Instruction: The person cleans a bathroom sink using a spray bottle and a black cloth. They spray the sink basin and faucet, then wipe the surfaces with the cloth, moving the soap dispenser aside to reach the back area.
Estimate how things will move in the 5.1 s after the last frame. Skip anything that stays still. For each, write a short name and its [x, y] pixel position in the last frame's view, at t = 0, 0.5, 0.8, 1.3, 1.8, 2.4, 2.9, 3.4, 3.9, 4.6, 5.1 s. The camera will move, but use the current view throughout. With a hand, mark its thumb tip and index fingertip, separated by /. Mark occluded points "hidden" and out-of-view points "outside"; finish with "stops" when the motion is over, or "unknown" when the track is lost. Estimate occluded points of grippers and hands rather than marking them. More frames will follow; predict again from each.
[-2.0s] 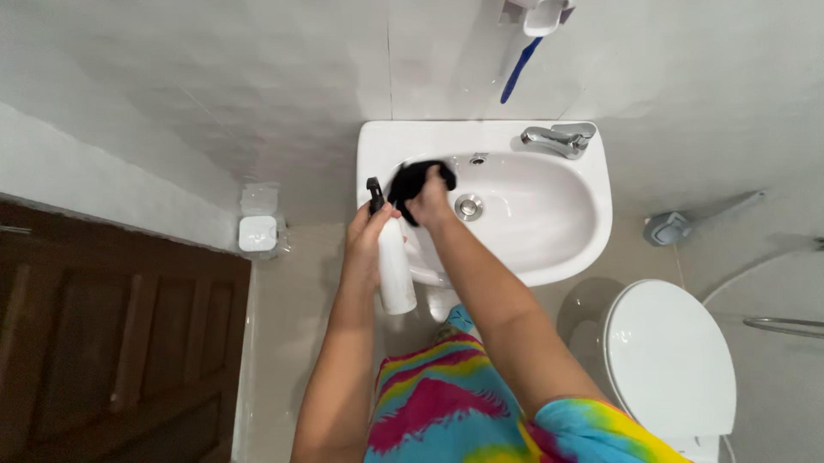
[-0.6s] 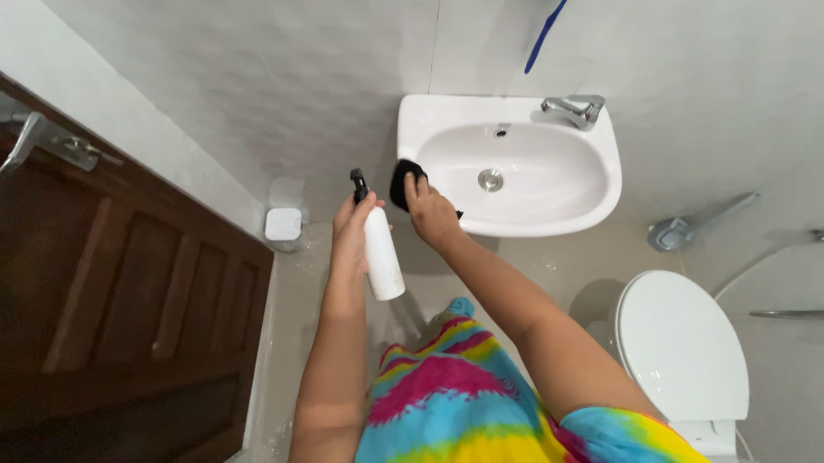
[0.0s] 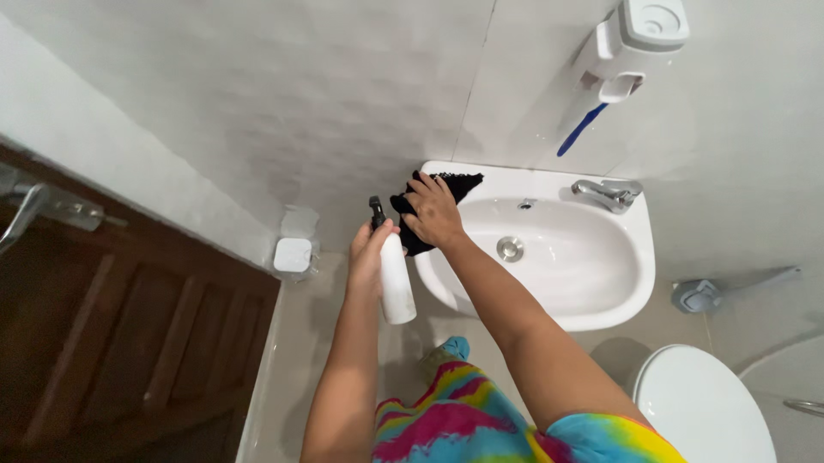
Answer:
white spray bottle with black nozzle: [393, 268] [422, 254] [444, 253] [422, 251] [428, 253] [450, 246] [398, 247] [467, 254] [434, 249] [450, 255] [456, 252]
black cloth: [426, 206] [464, 196] [551, 209] [471, 196] [500, 195] [549, 203] [425, 201] [551, 209] [511, 199] [528, 203] [543, 203]
left hand: [390, 220]/[392, 222] [425, 208]/[427, 206] [455, 209]/[454, 206] [426, 206]/[426, 201] [436, 209]/[437, 210] [458, 199]/[460, 206] [393, 197]/[398, 199] [485, 212]/[485, 217] [438, 202]/[439, 204] [459, 211]/[456, 204] [462, 205]/[464, 213]
right hand: [406, 216]/[407, 196] [449, 203]/[455, 176] [540, 214]/[559, 188] [451, 206]/[463, 176] [480, 208]/[491, 177] [530, 209]/[555, 182] [411, 215]/[407, 183] [540, 225]/[555, 193] [491, 220]/[503, 185] [517, 218]/[530, 186] [526, 217]/[544, 185]

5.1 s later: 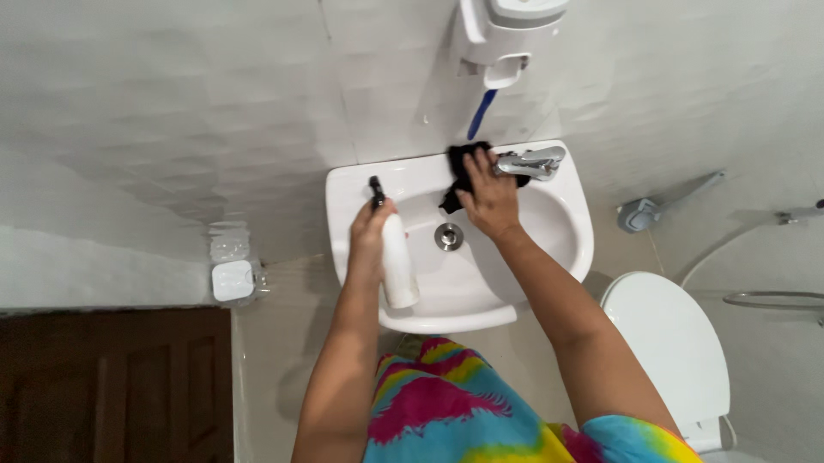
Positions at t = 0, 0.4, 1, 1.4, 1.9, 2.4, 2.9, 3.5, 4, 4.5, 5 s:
white spray bottle with black nozzle: [395, 251] [339, 264] [390, 261] [351, 271] [332, 302] [371, 333] [447, 327] [498, 295] [485, 253] [479, 255] [488, 260]
black cloth: [472, 174] [353, 203] [483, 171] [369, 196] [349, 214] [376, 251] [460, 274] [506, 209] [504, 188] [512, 186] [510, 204]
left hand: [388, 202]/[393, 208] [315, 217]/[323, 214] [382, 213]/[385, 210] [329, 224]/[336, 223] [303, 259]/[308, 254] [350, 289]/[354, 282] [439, 281]/[434, 271] [496, 247]/[487, 241] [490, 206]/[483, 203] [486, 209]/[478, 205] [494, 213]/[489, 212]
right hand: [460, 192]/[468, 155] [337, 225]/[323, 191] [472, 185]/[481, 152] [352, 216]/[342, 182] [336, 236]/[332, 208] [382, 271]/[377, 230] [454, 280]/[468, 263] [505, 203]/[532, 178] [514, 166]/[524, 172] [519, 162]/[528, 165] [519, 181]/[528, 177]

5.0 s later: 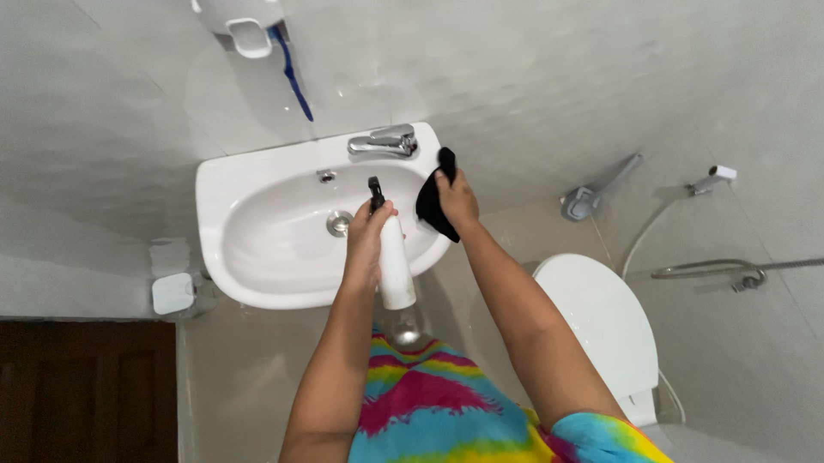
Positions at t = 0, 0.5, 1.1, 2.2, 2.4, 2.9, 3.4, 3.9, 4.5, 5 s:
white spray bottle with black nozzle: [391, 251] [391, 245] [398, 250] [399, 251] [401, 255] [404, 262] [396, 258] [407, 274] [387, 300] [290, 318]
black cloth: [436, 198] [449, 166] [439, 176] [432, 182] [433, 184] [434, 206] [429, 187] [433, 197] [411, 231] [315, 268]
left hand: [389, 203]/[391, 203] [391, 198]/[391, 194] [395, 203]/[394, 201] [394, 206]/[395, 204] [399, 208]/[397, 206] [400, 214]/[400, 210] [393, 212]/[394, 209] [401, 227]/[402, 223] [375, 252]/[377, 248] [270, 269]/[277, 261]
right hand: [440, 175]/[453, 171] [436, 145]/[442, 159] [443, 162]/[459, 156] [416, 198]/[434, 140] [426, 192]/[438, 146] [431, 199]/[451, 188] [415, 196]/[444, 167] [437, 200]/[456, 162] [396, 268]/[398, 226] [313, 284]/[323, 264]

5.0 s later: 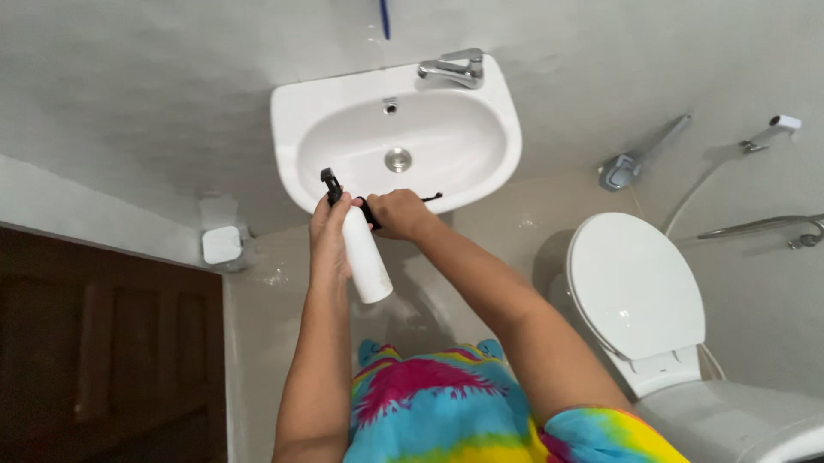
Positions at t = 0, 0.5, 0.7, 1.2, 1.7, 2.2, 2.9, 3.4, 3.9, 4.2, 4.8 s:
white spray bottle with black nozzle: [359, 244] [363, 248] [384, 242] [420, 240] [361, 253] [329, 249] [411, 239] [376, 247] [314, 254] [336, 251] [417, 234]
black cloth: [373, 212] [410, 209] [398, 221] [464, 201] [395, 217] [341, 205] [440, 210] [431, 203] [354, 200] [354, 206] [445, 208]
left hand: [346, 194]/[349, 191] [348, 199]/[351, 194] [371, 193]/[371, 189] [410, 192]/[403, 185] [341, 206]/[345, 204] [306, 205]/[312, 200] [400, 192]/[398, 186] [357, 202]/[360, 200] [289, 208]/[296, 209] [316, 203]/[323, 200] [412, 187]/[408, 180]
right hand: [371, 227]/[381, 209] [363, 231]/[364, 220] [393, 233]/[399, 218] [461, 222]/[473, 197] [401, 232]/[409, 214] [343, 224]/[355, 210] [443, 226]/[451, 206] [431, 216]/[443, 198] [362, 214]/[370, 205] [364, 220]/[367, 207] [447, 220]/[455, 204]

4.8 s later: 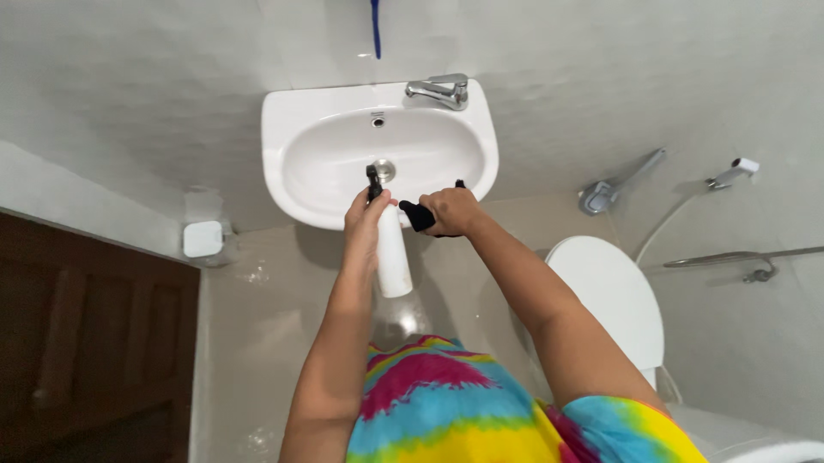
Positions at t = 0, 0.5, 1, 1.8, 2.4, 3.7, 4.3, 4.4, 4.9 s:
white spray bottle with black nozzle: [389, 239] [349, 242] [291, 243] [389, 221] [421, 205] [418, 196] [434, 191] [437, 197] [422, 182]
black cloth: [421, 215] [408, 215] [330, 207] [420, 219] [464, 180] [466, 152] [473, 153] [474, 152] [466, 150]
left hand: [386, 192]/[385, 185] [335, 196]/[337, 192] [273, 195]/[278, 191] [391, 176]/[391, 176] [426, 160]/[424, 159] [427, 154]/[423, 152] [437, 149]/[434, 149] [439, 152]/[436, 154] [424, 139]/[419, 140]
right hand: [422, 227]/[431, 212] [414, 227]/[416, 211] [340, 222]/[342, 208] [409, 221]/[426, 202] [463, 169]/[491, 148] [452, 168]/[472, 107] [463, 167]/[474, 113] [462, 167]/[473, 111] [457, 163]/[473, 111]

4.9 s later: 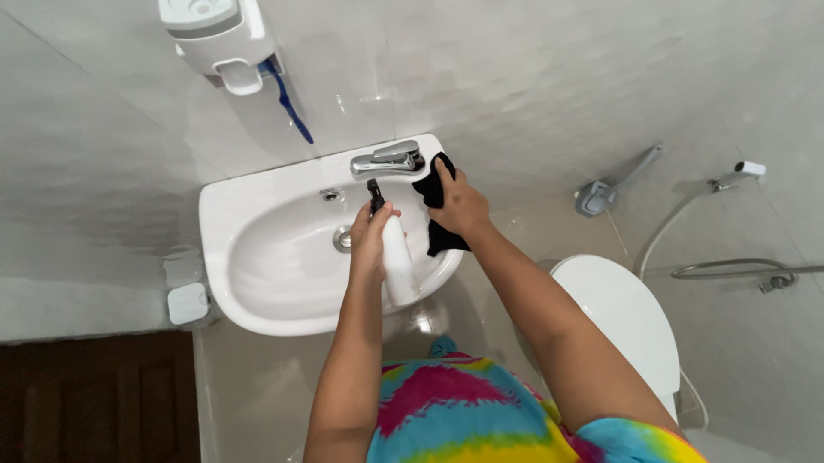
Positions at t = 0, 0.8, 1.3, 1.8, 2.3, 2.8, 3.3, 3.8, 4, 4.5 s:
white spray bottle with black nozzle: [394, 250] [398, 255] [398, 253] [397, 259] [363, 280] [314, 293] [315, 274] [311, 270] [308, 274] [295, 273]
black cloth: [439, 201] [437, 206] [435, 201] [437, 198] [455, 222] [390, 269] [406, 251] [406, 252] [410, 247] [369, 235]
left hand: [388, 206]/[386, 201] [394, 210]/[394, 206] [393, 208]/[395, 206] [395, 213]/[394, 208] [358, 235]/[360, 225] [308, 245]/[315, 233] [307, 227]/[316, 218] [304, 224]/[312, 217] [301, 228]/[310, 221] [283, 225]/[293, 222]
right hand: [432, 215]/[441, 158] [429, 214]/[441, 164] [429, 208]/[430, 162] [424, 209]/[444, 152] [448, 228]/[447, 186] [359, 281]/[364, 252] [381, 240]/[418, 216] [389, 256]/[397, 222] [377, 253]/[388, 233] [374, 224]/[378, 207]

